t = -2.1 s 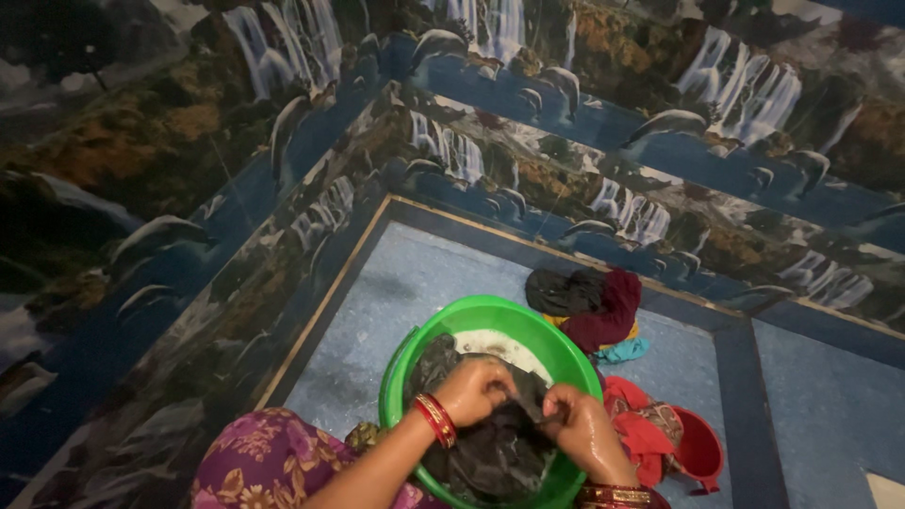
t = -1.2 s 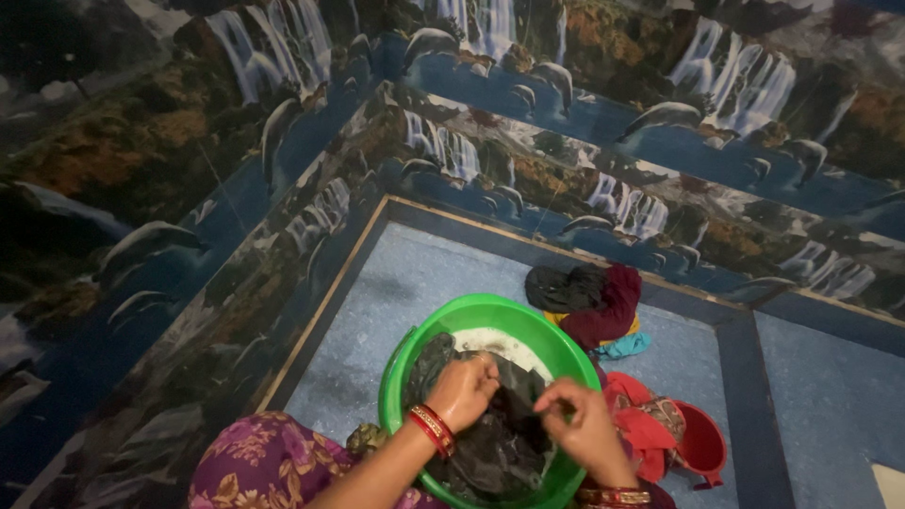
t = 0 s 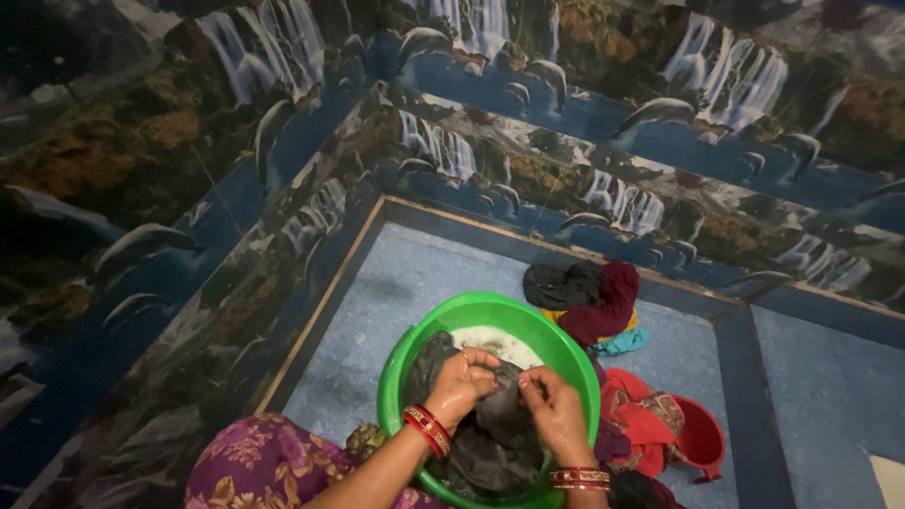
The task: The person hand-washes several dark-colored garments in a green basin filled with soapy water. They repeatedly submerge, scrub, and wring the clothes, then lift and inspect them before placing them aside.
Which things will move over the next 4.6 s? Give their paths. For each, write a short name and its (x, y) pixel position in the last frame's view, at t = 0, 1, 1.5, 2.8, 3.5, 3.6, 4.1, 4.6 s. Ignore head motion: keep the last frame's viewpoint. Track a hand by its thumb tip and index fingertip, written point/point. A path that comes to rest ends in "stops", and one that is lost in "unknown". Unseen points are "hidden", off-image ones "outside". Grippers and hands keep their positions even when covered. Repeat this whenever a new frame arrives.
dark gray garment with black waistband: (502, 402) (542, 390) (493, 392) (487, 378) (512, 364) (495, 358) (482, 353) (483, 356)
left hand: (494, 385)/(497, 364) (481, 383)/(483, 358) (465, 377)/(465, 370) (482, 361)/(478, 351) (474, 299)/(484, 311) (480, 306)/(487, 320) (491, 307)/(493, 329) (489, 310)/(500, 326)
right hand: (524, 384)/(522, 381) (615, 372)/(607, 360) (511, 395)/(515, 388) (497, 374)/(512, 348) (548, 349)/(543, 336) (514, 337)/(517, 340) (492, 341)/(493, 356) (500, 348)/(499, 361)

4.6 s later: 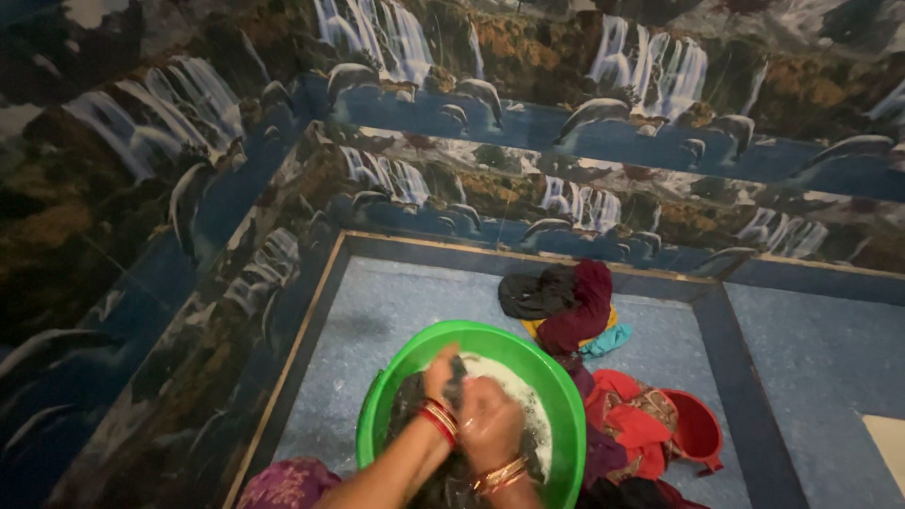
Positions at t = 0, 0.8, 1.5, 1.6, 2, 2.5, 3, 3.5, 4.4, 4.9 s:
dark gray garment with black waistband: (457, 393) (488, 415) (497, 396) (489, 405) (465, 457) (471, 433) (475, 428) (479, 424) (485, 430) (479, 418)
left hand: (458, 342)/(472, 356) (467, 368)/(483, 373) (402, 364)/(410, 348) (392, 359)/(401, 342) (421, 419)/(419, 403) (462, 465)/(470, 409) (461, 452)/(466, 408) (461, 450)/(463, 400) (480, 449)/(496, 423) (432, 398)/(424, 385)
right hand: (469, 385)/(472, 398) (512, 383)/(506, 382) (577, 401)/(585, 364) (588, 393)/(594, 361) (551, 412)/(546, 389) (472, 442)/(495, 409) (471, 448)/(484, 439) (491, 420)/(498, 412) (491, 447)/(484, 402) (531, 422)/(541, 411)

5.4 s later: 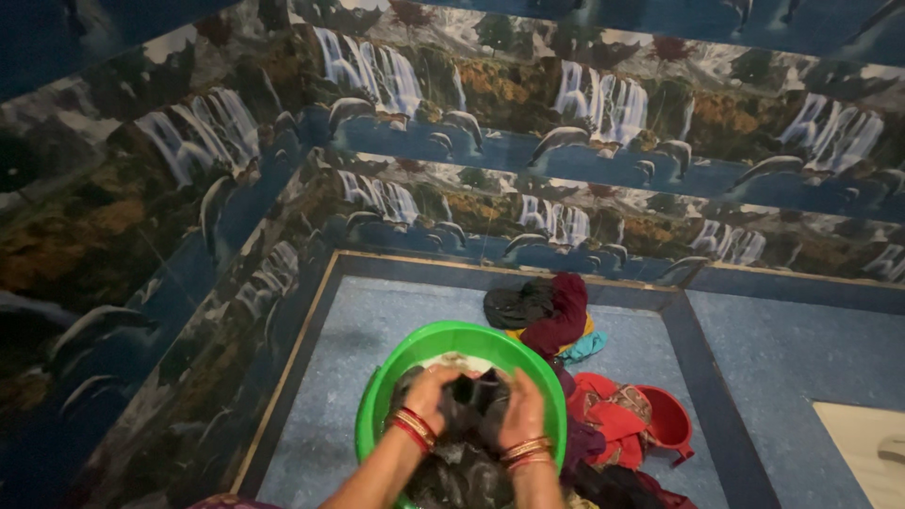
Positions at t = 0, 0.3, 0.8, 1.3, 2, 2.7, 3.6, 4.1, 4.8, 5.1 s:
dark gray garment with black waistband: (474, 403) (449, 412) (429, 409) (454, 424) (457, 371) (443, 391) (430, 386) (454, 404) (464, 384) (426, 395)
left hand: (456, 372)/(464, 369) (437, 365)/(444, 377) (431, 375)/(449, 390) (447, 374)/(456, 392) (464, 348)/(471, 354) (448, 368)/(459, 385) (441, 364)/(452, 381) (455, 361)/(464, 361) (438, 346)/(446, 345) (452, 358)/(458, 372)
right hand: (515, 372)/(505, 363) (453, 389)/(455, 398) (424, 399)/(429, 409) (467, 381)/(464, 393) (457, 425)/(457, 370) (455, 365)/(455, 374) (451, 402)/(445, 409) (479, 386)/(477, 371) (505, 386)/(500, 374) (433, 403)/(449, 412)

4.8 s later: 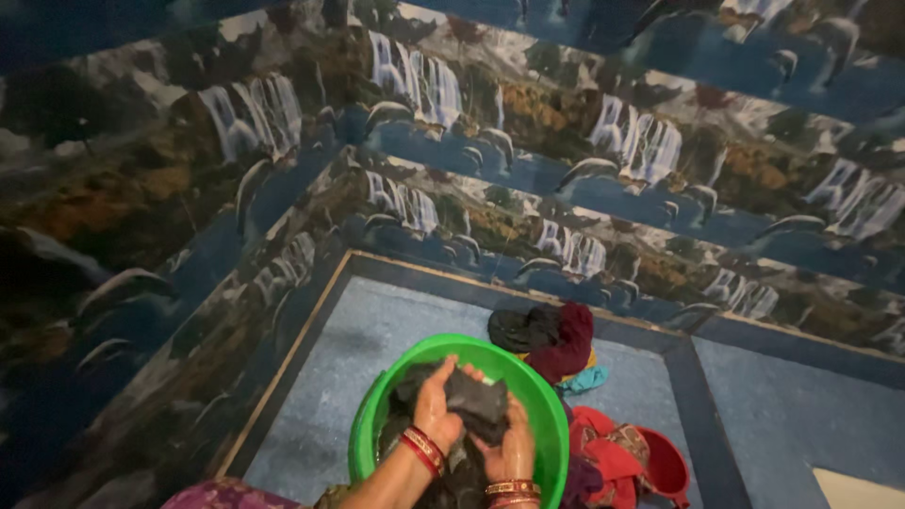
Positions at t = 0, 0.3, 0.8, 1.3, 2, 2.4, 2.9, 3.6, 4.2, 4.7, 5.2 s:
dark gray garment with black waistband: (471, 400) (432, 406) (433, 408) (450, 406) (502, 333) (501, 346) (490, 393) (462, 373) (476, 414) (476, 409) (483, 411)
left hand: (450, 358)/(457, 358) (461, 372)/(465, 387) (458, 391)/(470, 395) (469, 394)/(481, 399) (511, 310)/(514, 325) (447, 277)/(494, 285) (499, 373)/(502, 369) (468, 361)/(469, 380) (472, 393)/(474, 405) (462, 380)/(470, 393) (472, 383)/(479, 391)
right hand: (512, 407)/(507, 395) (442, 415)/(457, 427) (446, 414)/(447, 425) (466, 410)/(465, 425) (527, 364)/(527, 333) (542, 363)/(534, 346) (528, 372)/(525, 363) (469, 392)/(473, 403) (505, 380)/(494, 399) (514, 389)/(498, 404) (528, 392)/(511, 403)

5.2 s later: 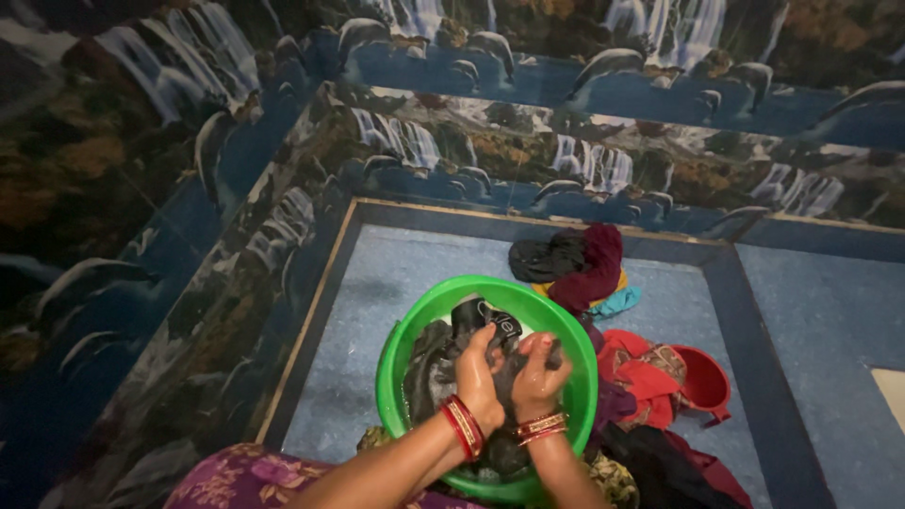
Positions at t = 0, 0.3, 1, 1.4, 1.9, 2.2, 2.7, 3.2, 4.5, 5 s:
dark gray garment with black waistband: (502, 356) (509, 337) (504, 373) (485, 387) (493, 395) (498, 399) hidden hidden hidden (482, 404)
left hand: (488, 328)/(496, 336) (479, 290)/(488, 303) (479, 372)/(481, 332) (491, 409)/(482, 363) (483, 432)/(475, 383) (483, 425)/(479, 364) (475, 449)/(480, 372) (475, 446)/(479, 397) (469, 409)/(476, 365) (468, 423)/(469, 376)
right hand: (547, 334)/(531, 346) (604, 309)/(583, 312) (535, 344)/(536, 339) (496, 365)/(507, 355) (490, 374)/(502, 378) (499, 348)/(507, 350) (499, 439)/(500, 439) (492, 420)/(495, 417) (492, 379)/(497, 373) (490, 359)/(494, 353)

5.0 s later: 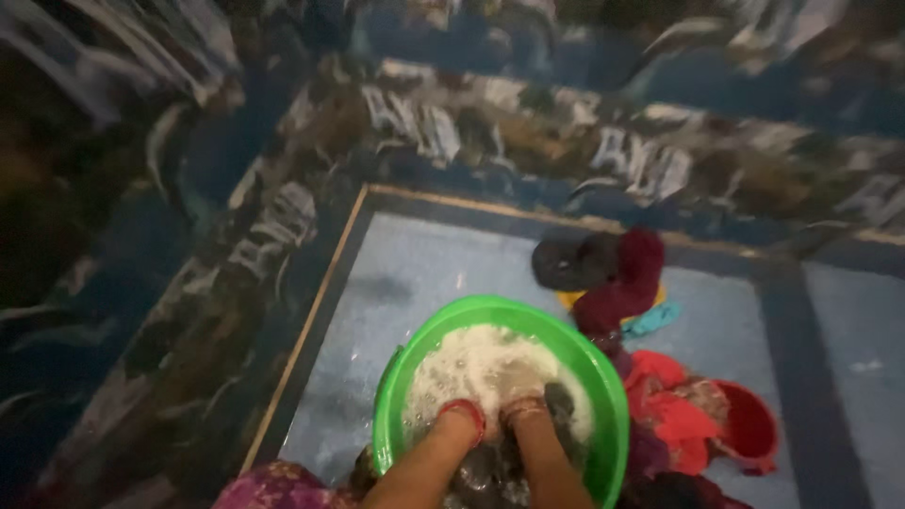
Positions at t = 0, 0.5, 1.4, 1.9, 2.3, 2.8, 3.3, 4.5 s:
dark gray garment with black waistband: (491, 441) (538, 371) (556, 384) (497, 392) (504, 418) (518, 409) (517, 422) (505, 446)
left hand: (473, 467)/(479, 408) (522, 401)/(513, 374) (533, 420)/(545, 399) (512, 398)/(522, 393) (514, 423)/(514, 423) (515, 458)/(498, 430) (500, 431)/(510, 399) (501, 466)/(501, 445)
right hand: (504, 387)/(507, 379) (578, 343)/(574, 329) (586, 347)/(565, 339) (524, 355)/(526, 329) (523, 436)/(491, 401) (525, 433)/(524, 406) (523, 436)/(527, 408) (518, 456)/(515, 432)

